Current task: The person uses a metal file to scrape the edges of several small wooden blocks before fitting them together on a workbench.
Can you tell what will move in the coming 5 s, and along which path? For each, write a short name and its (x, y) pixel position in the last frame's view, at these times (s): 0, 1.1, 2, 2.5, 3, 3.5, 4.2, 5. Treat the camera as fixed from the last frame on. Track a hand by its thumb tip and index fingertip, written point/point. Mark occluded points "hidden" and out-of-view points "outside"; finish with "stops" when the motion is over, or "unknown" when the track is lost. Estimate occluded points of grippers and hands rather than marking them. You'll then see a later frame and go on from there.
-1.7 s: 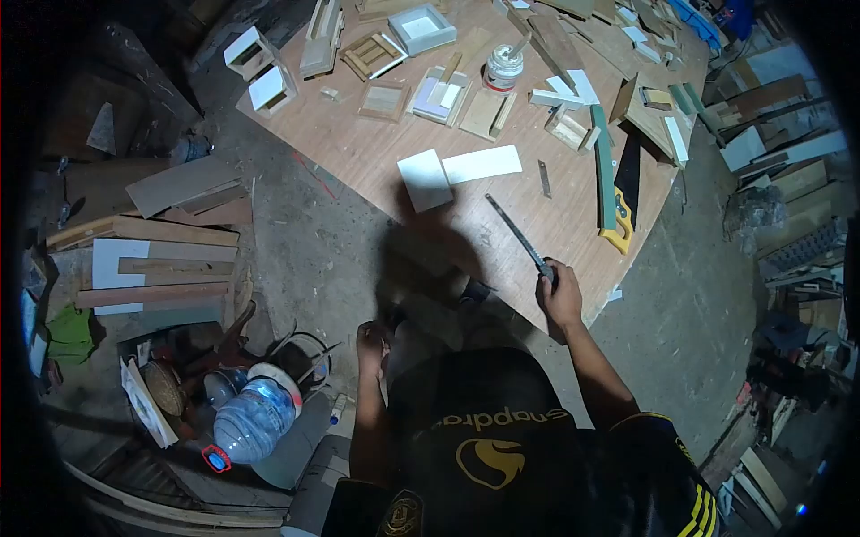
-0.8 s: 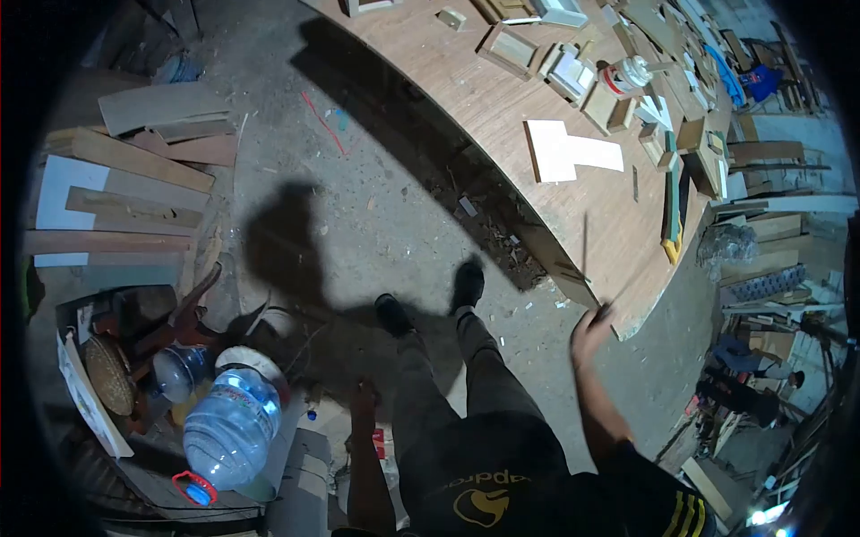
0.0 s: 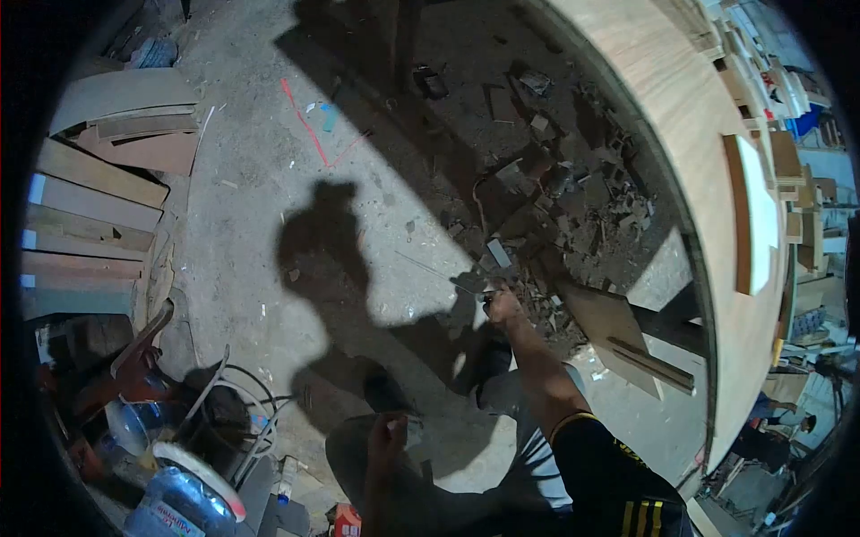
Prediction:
long thin blade with black handle: (446, 278) (432, 396) hidden hidden hidden hidden (790, 303) (791, 314)
left hand: (402, 419)/(403, 419) outside unknown
right hand: (485, 308)/(484, 302) (478, 426)/(472, 419) unknown

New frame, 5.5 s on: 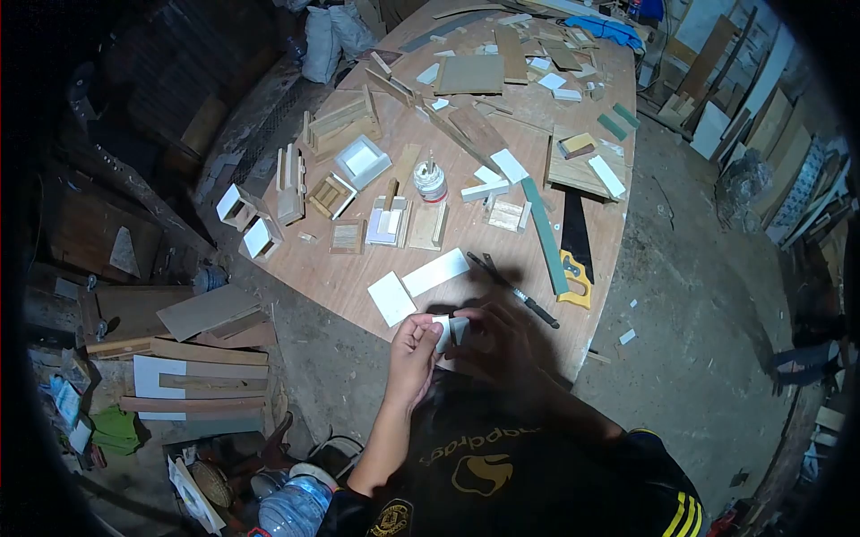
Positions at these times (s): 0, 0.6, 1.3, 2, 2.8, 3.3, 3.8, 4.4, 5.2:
short flat metal file blade: (490, 266) (490, 266) (490, 266) (490, 266) (487, 268) (472, 277) (450, 275) (405, 263) (410, 271)
small white-faced wooden block: (441, 333) (436, 338) (408, 324) (357, 290) (359, 283) (383, 280) (400, 285) (373, 270) (366, 274)
small white-faced wooden block: (460, 329) (452, 340) (495, 329) stops
left hand: (435, 325)/(435, 320) (431, 335)/(431, 332) (401, 318)/(407, 311) (359, 295)/(367, 286) (355, 285)/(371, 286) (375, 283)/(388, 278) (384, 287)/(406, 279) (362, 282)/(381, 270) (357, 283)/(376, 272)
right hand: (451, 353)/(463, 312) (441, 362)/(459, 329) (492, 334)/(497, 320) (502, 282)/(504, 274) (491, 279)/(499, 275) (461, 295)/(459, 288) (429, 295)/(426, 291) (394, 287)/(395, 272) (393, 280)/(382, 275)

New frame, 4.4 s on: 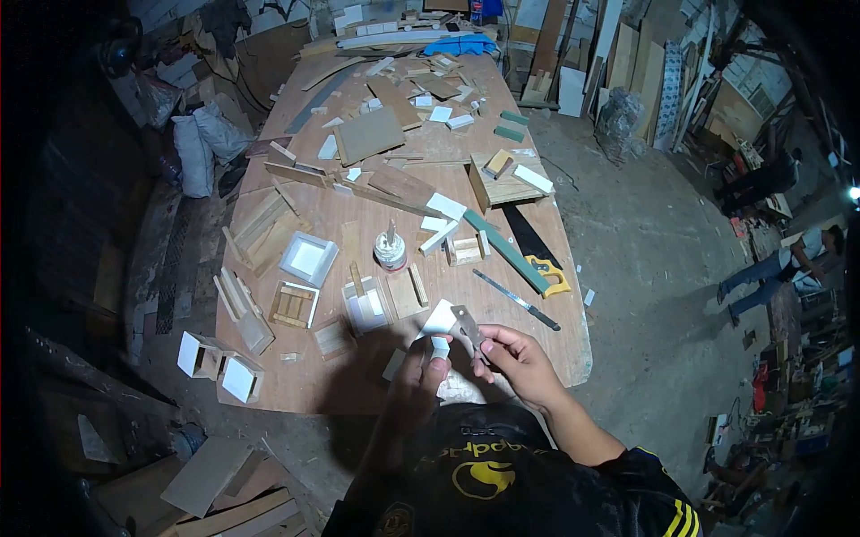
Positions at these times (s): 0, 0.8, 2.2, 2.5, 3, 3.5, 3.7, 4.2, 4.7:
short flat metal file blade: (468, 326) (480, 330) (528, 359) (521, 391) (540, 378) (542, 389) (539, 394) (496, 361) (547, 398)
small white-faced wooden block: (439, 348) (434, 355) (500, 386) (494, 395) (530, 383) (532, 394) (533, 398) (569, 396) (535, 413)
left hand: (438, 362)/(444, 344) (435, 367)/(439, 349) (500, 406)/(496, 383) (502, 411)/(475, 391) (545, 393)/(510, 383) (550, 401)/(511, 396) (552, 406)/(512, 401) (567, 404)/(538, 400) (547, 429)/(514, 414)
right hand: (483, 349)/(468, 337) (483, 342)/(462, 345) (545, 365)/(544, 359) (547, 382)/(546, 378) (563, 363)/(573, 362) (563, 370)/(575, 376) (561, 375)/(571, 381) (533, 365)/(535, 354) (567, 383)/(581, 386)

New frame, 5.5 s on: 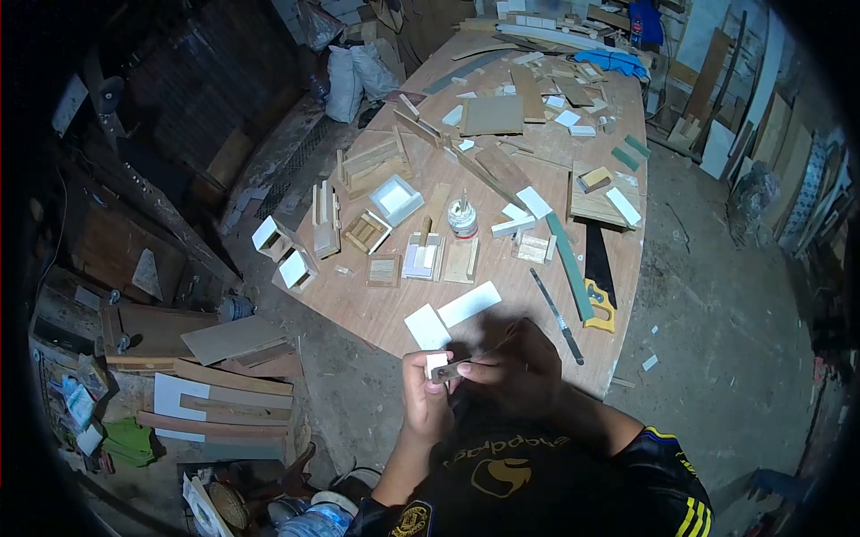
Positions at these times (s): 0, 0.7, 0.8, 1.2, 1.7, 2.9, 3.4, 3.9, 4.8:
short flat metal file blade: (449, 371) (444, 368) (437, 338) (449, 375) (440, 383) (437, 375) (431, 384) stops
small white-faced wooden block: (437, 364) (439, 374) (464, 392) (433, 367) stops
left hand: (432, 386)/(442, 355) (434, 398)/(441, 362) (474, 424)/(458, 374) (437, 396)/(429, 358) (430, 395)/(431, 360) (425, 384)/(426, 355) (435, 388)/(418, 356) (437, 383)/(417, 359) (430, 388)/(415, 357)
right hand: (478, 373)/(468, 369) (465, 374)/(459, 372) (466, 352)/(456, 344) (480, 373)/(465, 368) (464, 375)/(453, 378) (472, 377)/(452, 371) (459, 384)/(452, 378) (467, 385)/(444, 370) (469, 379)/(447, 374)

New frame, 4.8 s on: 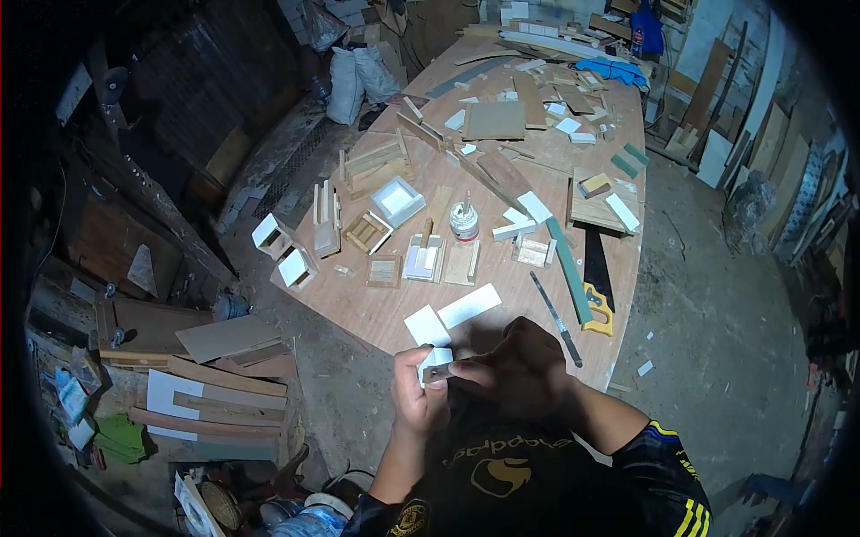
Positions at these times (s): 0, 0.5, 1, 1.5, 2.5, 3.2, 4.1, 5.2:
short flat metal file blade: (442, 372) (437, 326) (456, 343) (433, 369) (429, 370) (423, 317) (422, 388) (432, 357)
small white-faced wooden block: (437, 360) (461, 390) (418, 354) (424, 359) (422, 361) (441, 377) (418, 376) (401, 362)
left hand: (441, 381)/(424, 352) (457, 403)/(444, 371) (415, 364)/(421, 346) (419, 377)/(420, 350) (421, 380)/(416, 355) (443, 398)/(434, 373) (417, 398)/(412, 371) (401, 377)/(403, 354)
right hand: (479, 373)/(460, 366) (466, 345)/(453, 331) (487, 347)/(483, 336) (460, 377)/(459, 369) (471, 375)/(449, 366) (444, 330)/(444, 320) (452, 389)/(442, 383) (464, 362)/(461, 352)

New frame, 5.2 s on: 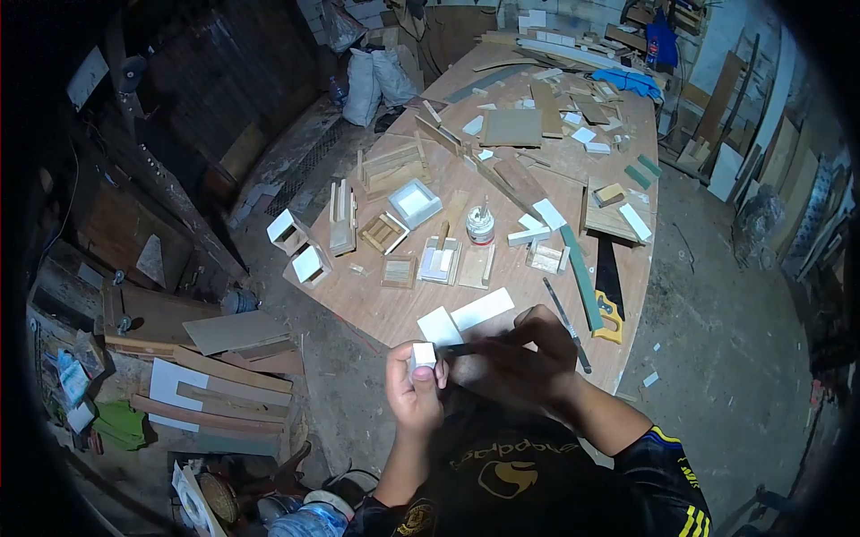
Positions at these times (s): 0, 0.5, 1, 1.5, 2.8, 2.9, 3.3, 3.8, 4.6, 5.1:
short flat metal file blade: (456, 350) (439, 372) (443, 373) (471, 302) (442, 375) (442, 375) (435, 377) (428, 354) (471, 343) (441, 363)
small white-faced wooden block: (423, 356) (435, 359) (438, 359) (442, 373) (420, 373) (423, 373) (424, 374) (425, 365) (419, 358) (428, 354)
left hand: (424, 369)/(425, 349) (437, 376)/(430, 352) (441, 375)/(435, 351) (453, 388)/(444, 366) (415, 388)/(434, 366) (420, 389)/(436, 368) (424, 391)/(435, 368) (424, 375)/(431, 356) (432, 364)/(431, 348) (445, 372)/(443, 346)
right hand: (486, 358)/(485, 346) (491, 378)/(462, 361) (476, 383)/(465, 372) (499, 314)/(495, 310) (470, 376)/(460, 371) (470, 378)/(458, 371) (476, 375)/(453, 368) (461, 359)/(446, 347) (492, 351)/(491, 339) (467, 368)/(461, 358)

